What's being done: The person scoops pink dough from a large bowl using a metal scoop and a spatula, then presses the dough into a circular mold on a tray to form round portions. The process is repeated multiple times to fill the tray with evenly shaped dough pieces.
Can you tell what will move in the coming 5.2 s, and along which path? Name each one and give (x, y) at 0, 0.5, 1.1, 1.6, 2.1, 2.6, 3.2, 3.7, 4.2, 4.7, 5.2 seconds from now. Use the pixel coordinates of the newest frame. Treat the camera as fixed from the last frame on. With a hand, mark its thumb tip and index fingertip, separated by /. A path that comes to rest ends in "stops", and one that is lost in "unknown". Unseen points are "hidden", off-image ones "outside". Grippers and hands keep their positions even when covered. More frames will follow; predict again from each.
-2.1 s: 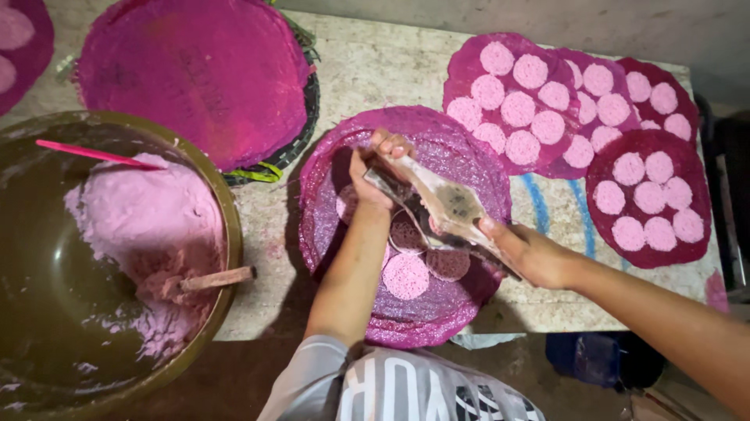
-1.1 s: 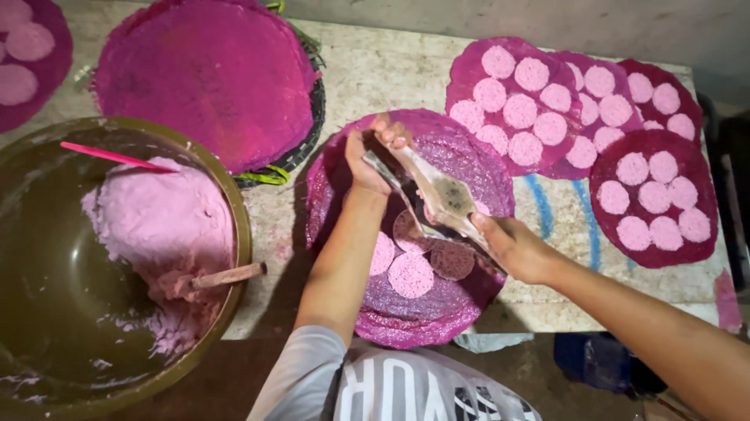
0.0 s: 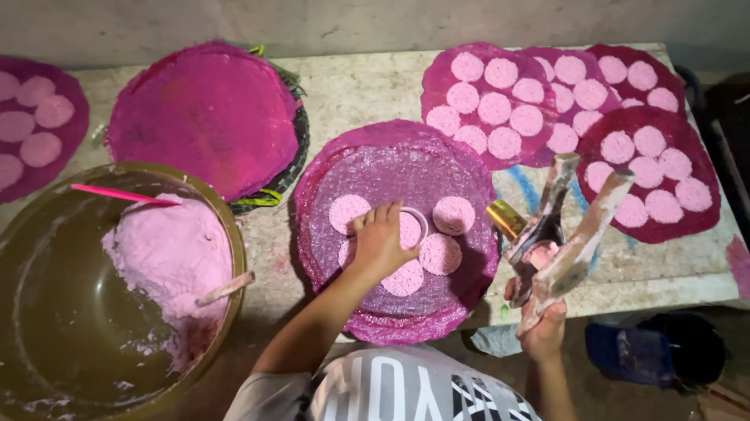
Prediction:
metal dough press with brass nozzle: (551, 255) (563, 264) (525, 228) (531, 241) (525, 247) (431, 225) (357, 216) (368, 209) (371, 223) (369, 205) (403, 211)
white plastic ring mold: (407, 228) (390, 175) (390, 175) (356, 231) (304, 239) (304, 239) (304, 239) (304, 239) (304, 239) (304, 239) (348, 240)
round tray stacked with purple mesh sheets: (396, 232) (399, 228) (403, 239) (405, 239) (413, 238) (415, 239) (408, 235) stops
left hand: (418, 248)/(396, 196) (330, 165)/(333, 160) (357, 303)/(341, 280) (345, 222)/(344, 211) (319, 199)/(311, 186) (315, 243)/(283, 220) (246, 171)/(273, 179) (278, 163)/(295, 176) (286, 170)/(301, 183) (275, 158)/(292, 170) (356, 249)/(333, 195)
right hand: (567, 312)/(530, 266) (578, 325)/(535, 277) (542, 284)/(505, 244) (546, 299)/(516, 258) (542, 308)/(503, 267) (477, 243)/(447, 265) (388, 218)/(400, 234) (397, 216)/(413, 213) (403, 222)/(416, 246) (394, 210)/(403, 225) (447, 237)/(417, 234)

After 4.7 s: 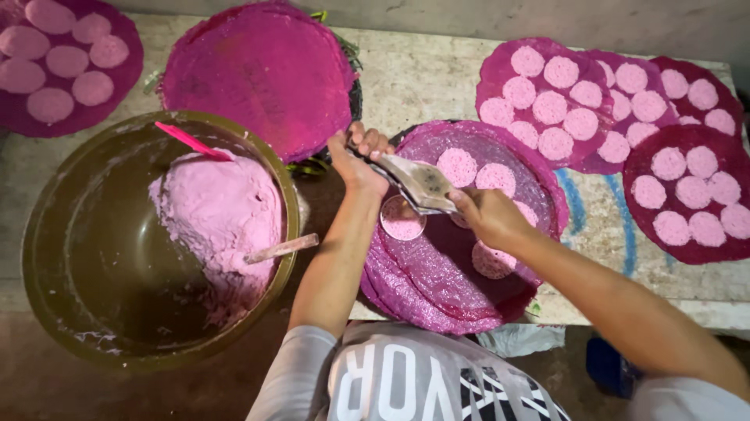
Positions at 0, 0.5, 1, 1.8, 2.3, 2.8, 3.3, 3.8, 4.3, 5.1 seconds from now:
metal dough press with brass nozzle: (424, 187) (460, 198) (567, 235) (450, 347) outside (116, 352) (63, 311) outside (38, 315) (65, 311)
white plastic ring mold: (402, 219) (403, 219) (419, 216) (430, 246) stops
long metal spatula: (281, 248) (281, 248) (281, 248) (281, 248) (281, 248) (258, 264) (231, 281) (201, 302) (68, 370) (24, 390)
left hand: (339, 128)/(353, 143) (404, 230)/(387, 173) (431, 252)/(405, 185) (460, 369)/(479, 311) (360, 410)/(386, 389) (92, 384)/(147, 348) (93, 338)/(77, 310) (8, 317)/outside (68, 348)/(50, 317) (90, 352)/(81, 315)
right hand: (449, 196)/(452, 213) (507, 229)/(469, 223) (585, 282)/(537, 267) (499, 392)/(516, 346) outside (221, 287)/(195, 279) (228, 279)/(224, 265) (185, 336)/(187, 310) (27, 371)/outside (2, 415)/outside

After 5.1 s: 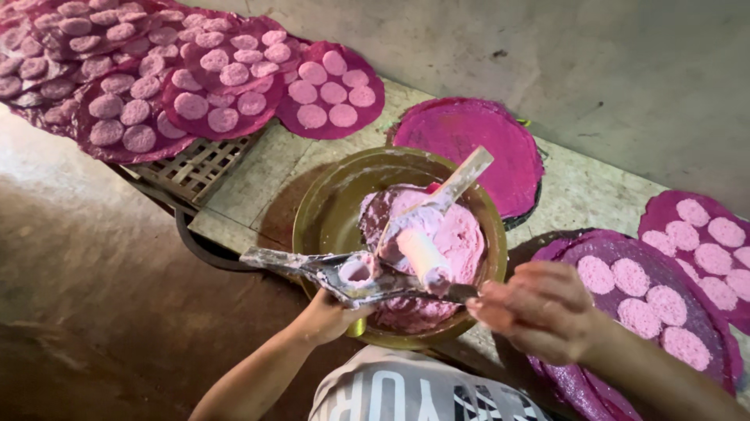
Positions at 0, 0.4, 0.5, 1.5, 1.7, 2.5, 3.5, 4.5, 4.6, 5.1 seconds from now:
metal dough press with brass nozzle: (369, 267) (369, 267) (371, 267) (321, 263) (313, 256) (334, 237) (332, 217) (339, 238) (338, 240) (345, 243)
long metal spatula: (478, 297) (482, 298) (484, 300) (517, 316) (479, 303) (488, 268) (428, 233) (454, 254) (443, 250) (448, 255)
left hand: (373, 307)/(376, 275) (377, 307)/(380, 278) (377, 308)/(380, 278) (338, 286)/(337, 267) (334, 267)/(327, 250) (349, 254)/(347, 246) (348, 230)/(342, 202) (354, 247)/(353, 241) (342, 236)/(342, 212) (328, 230)/(343, 217)
right hand: (469, 307)/(483, 313) (487, 305)/(495, 297) (483, 305)/(487, 297) (515, 282)/(500, 272) (486, 310)/(492, 303) (488, 284)/(454, 249) (442, 258)/(427, 236) (462, 271)/(443, 248) (470, 264)/(450, 241) (472, 269)/(450, 236)

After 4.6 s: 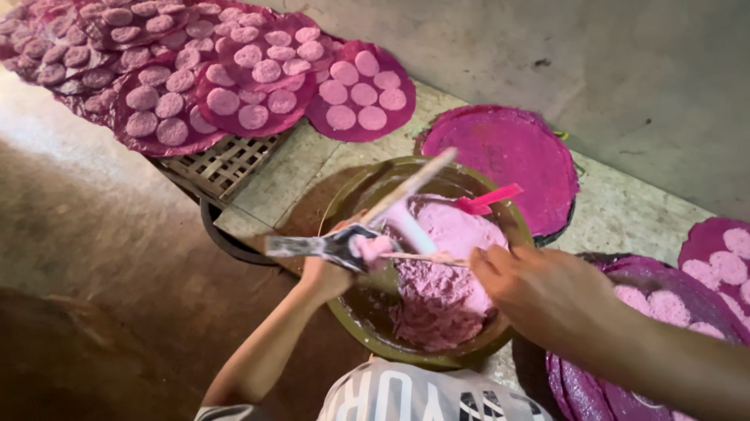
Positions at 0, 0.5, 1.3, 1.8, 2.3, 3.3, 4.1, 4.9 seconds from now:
metal dough press with brass nozzle: (361, 242) (368, 246) (370, 244) (343, 228) (352, 219) (346, 258) (356, 213) (535, 304)
long metal spatula: (469, 263) (473, 268) (474, 256) (473, 260) (437, 254) (482, 201) (430, 229) hidden
left hand: (365, 239)/(367, 214) (351, 232)/(367, 219) (383, 254)/(384, 237) (369, 237)/(368, 226) (370, 216)/(354, 198) (340, 296)/(353, 269) (380, 250)/(379, 234) (488, 342)/(504, 315)
right hand: (496, 280)/(476, 255) (499, 286)/(477, 250) (502, 270)/(466, 245) (486, 289)/(467, 248) (446, 283)/(428, 257) (515, 234)/(506, 208) (444, 247)/(438, 219) (640, 306)/(581, 233)

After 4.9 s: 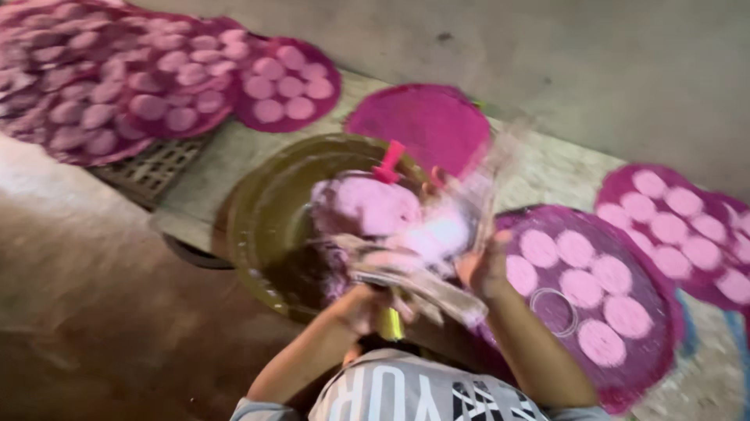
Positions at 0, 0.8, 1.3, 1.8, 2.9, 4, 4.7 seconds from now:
metal dough press with brass nozzle: (424, 260) (676, 352) (682, 327) (632, 306) (647, 309) outside outside
white plastic ring mold: (553, 312) (553, 312) (553, 312) (553, 312) (553, 312) (587, 332) (617, 375)
left hand: (394, 302)/(412, 278) (635, 369)/(652, 337) (604, 243)/(635, 235) (548, 231)/(567, 233) (568, 231)/(583, 238) (588, 356)/(605, 289) (617, 394)/(621, 323)
right hand: (489, 244)/(453, 189) outside/(733, 326) (741, 355)/(680, 380) (681, 327)/(662, 356) (682, 323)/(670, 357) outside/(719, 385) outside

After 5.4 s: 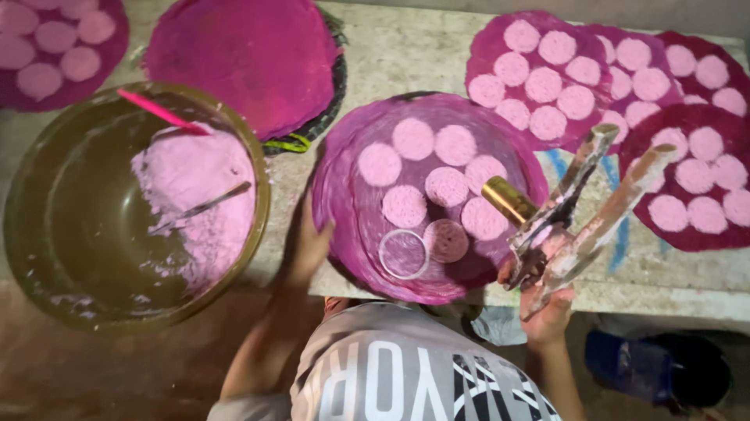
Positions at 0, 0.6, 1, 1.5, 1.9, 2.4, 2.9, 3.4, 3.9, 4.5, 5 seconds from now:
metal dough press with brass nozzle: (555, 240) (521, 230) (515, 227) (501, 227) (493, 225) (389, 225) (364, 219) (355, 208) (371, 204) (389, 200) (436, 180)
white plastic ring mold: (403, 254) (368, 235) (238, 209) (363, 241) (362, 236) (353, 242) stops
left hand: (335, 220)/(313, 191) (370, 273)/(347, 223) (279, 237)/(275, 234) (347, 275)/(356, 265) (348, 263)/(355, 253) (264, 166)/(299, 175) (253, 181)/(280, 193) (244, 160)/(271, 176) (268, 159)/(291, 171) (300, 173)/(328, 179) (347, 245)/(338, 212)
right hand: (572, 300)/(528, 253) (543, 289)/(502, 246) (534, 288)/(497, 246) (521, 286)/(484, 244) (511, 283)/(476, 250) (428, 216)/(432, 257) (396, 212)/(426, 241) (388, 207)/(407, 225) (404, 202)/(422, 227) (424, 201)/(437, 227) (467, 210)/(444, 228)

